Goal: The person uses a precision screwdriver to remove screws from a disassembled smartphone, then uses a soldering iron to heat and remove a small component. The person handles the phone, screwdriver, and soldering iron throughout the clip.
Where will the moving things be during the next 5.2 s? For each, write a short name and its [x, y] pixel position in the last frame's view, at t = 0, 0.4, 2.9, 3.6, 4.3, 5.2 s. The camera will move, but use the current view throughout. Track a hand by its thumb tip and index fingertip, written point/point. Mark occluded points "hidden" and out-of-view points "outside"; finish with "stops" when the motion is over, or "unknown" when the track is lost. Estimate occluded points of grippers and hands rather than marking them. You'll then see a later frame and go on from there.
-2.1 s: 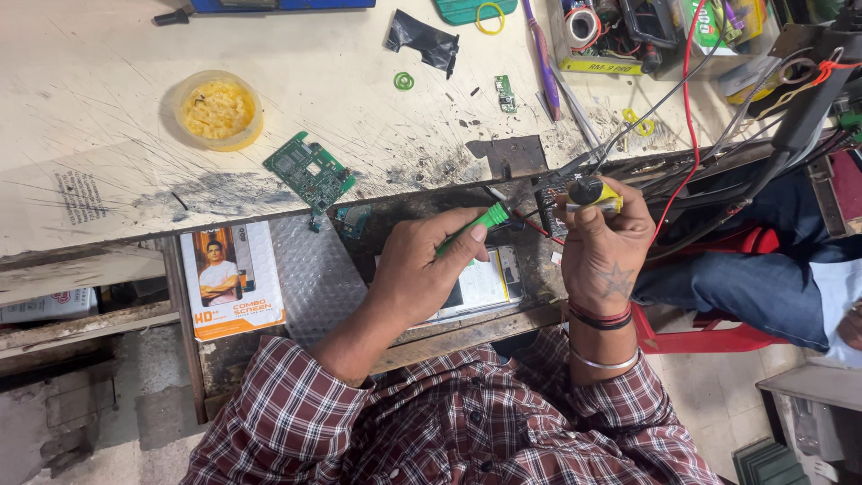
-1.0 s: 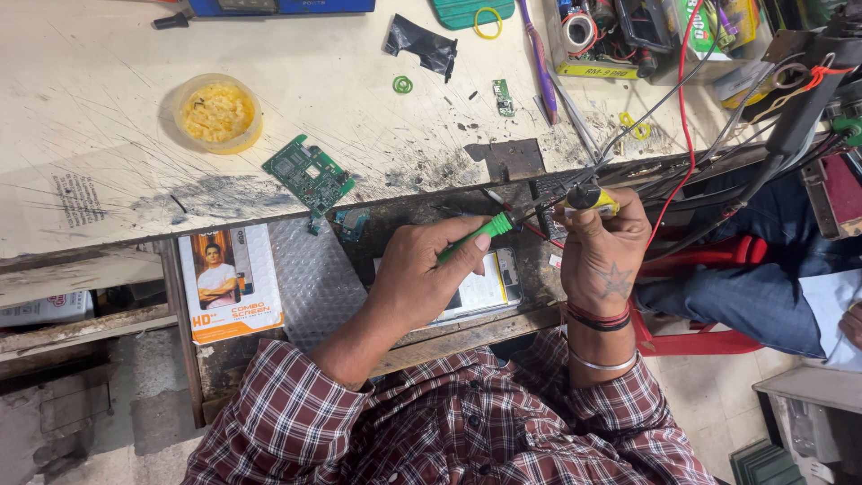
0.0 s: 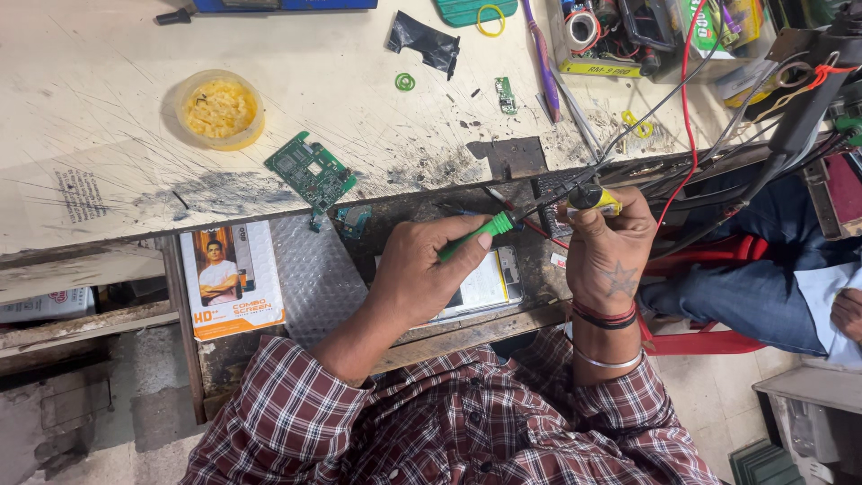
yellow glue tube with black nozzle: [597, 199] [595, 196] [723, 320] [593, 276] [479, 286] [454, 294]
left hand: [489, 240]/[486, 223] [486, 239]/[485, 216] [832, 173]/outside [428, 348]/[425, 249] [428, 346]/[429, 241] [425, 333]/[430, 236]
right hand: [587, 213]/[596, 200] [592, 211]/[594, 195] [735, 338]/[717, 310] [591, 290]/[593, 266] [490, 289]/[470, 268] [464, 293]/[444, 281]

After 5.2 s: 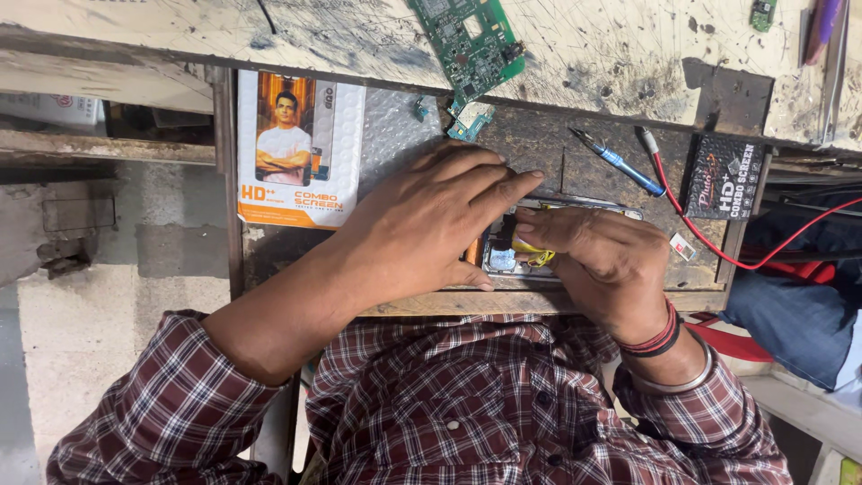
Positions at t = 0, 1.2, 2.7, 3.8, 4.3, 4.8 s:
yellow glue tube with black nozzle: [532, 249] [537, 218] [572, 213] [613, 219] [630, 223] [647, 227]
left hand: [476, 279]/[530, 169] [480, 293]/[534, 148] [476, 289]/[528, 151] [472, 284]/[522, 166] [476, 287]/[518, 169] [478, 292]/[515, 170]
right hand: [541, 250]/[529, 232] [548, 213]/[539, 202] [588, 218]/[579, 200] [627, 227]/[620, 208] [653, 229]/[638, 212] [669, 241]/[658, 215]

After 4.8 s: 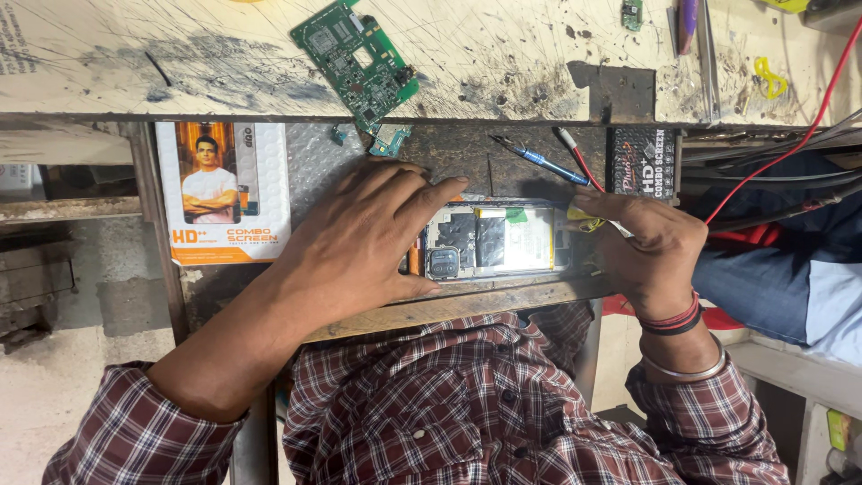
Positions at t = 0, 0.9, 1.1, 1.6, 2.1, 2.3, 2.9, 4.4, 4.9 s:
yellow glue tube with black nozzle: [585, 216] [608, 222] [607, 227] [607, 246] [606, 268] [605, 279] [599, 290] [534, 293] [514, 296]
right hand: [607, 226]/[591, 203] [624, 234]/[612, 205] [624, 238]/[612, 210] [624, 258]/[612, 232] [618, 273]/[611, 255] [611, 283]/[608, 267] [603, 292]/[602, 275] [537, 293]/[533, 281] [518, 292]/[510, 283]

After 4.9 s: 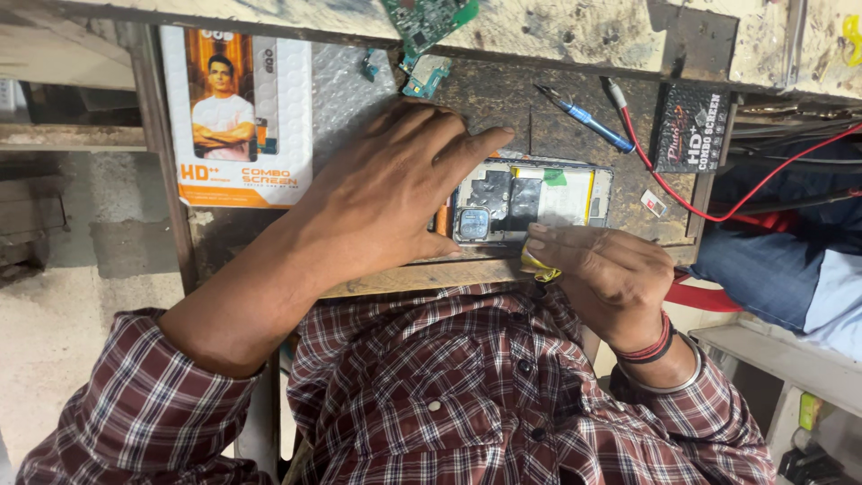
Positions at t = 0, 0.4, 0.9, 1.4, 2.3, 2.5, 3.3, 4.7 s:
yellow glue tube with black nozzle: [539, 263] [523, 260] [504, 256] [501, 242] [503, 216] [504, 211] [642, 122] outside
left hand: [446, 254]/[498, 125] [447, 246]/[506, 124] [447, 251]/[510, 127] [451, 254]/[510, 124] [457, 257]/[510, 120] [456, 253]/[508, 122] [448, 250]/[493, 118] [430, 249]/[467, 129]
right hand: [542, 259]/[538, 249] [526, 259]/[522, 247] [508, 258]/[501, 242] [511, 244]/[498, 228] [523, 211]/[503, 200] [521, 203]/[505, 196] [600, 144]/[636, 94] [672, 198]/[690, 180]

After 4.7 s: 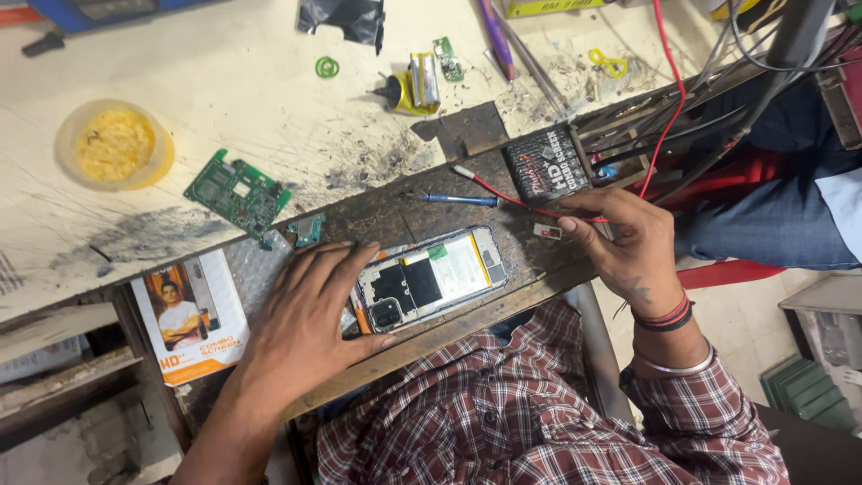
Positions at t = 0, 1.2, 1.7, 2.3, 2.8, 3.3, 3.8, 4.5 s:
left hand: [383, 343]/[367, 243] [371, 334]/[356, 243] [389, 334]/[366, 258] [386, 335]/[359, 259] [387, 335]/[358, 255] [388, 338]/[349, 255] [384, 343]/[346, 261] [384, 346]/[346, 264]
right hand: [562, 220]/[567, 200] [758, 241]/[835, 215] [639, 225]/[707, 175] [613, 226]/[658, 177] [670, 257]/[737, 223] [595, 249]/[658, 206] [576, 240]/[583, 228] [542, 241]/[547, 221]

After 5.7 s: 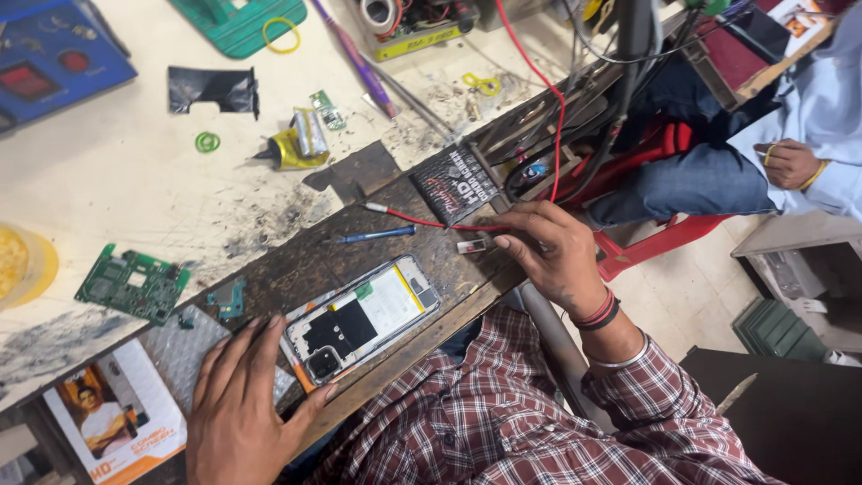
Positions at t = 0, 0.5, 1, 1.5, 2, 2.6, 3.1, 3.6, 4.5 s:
right hand: [498, 239]/[499, 216] [616, 169]/[621, 147] [515, 291]/[518, 207] [468, 257]/[448, 214] [477, 254]/[458, 229] [486, 252]/[469, 230] [571, 198]/[561, 177] [789, 141]/[772, 101] [565, 213]/[569, 205]

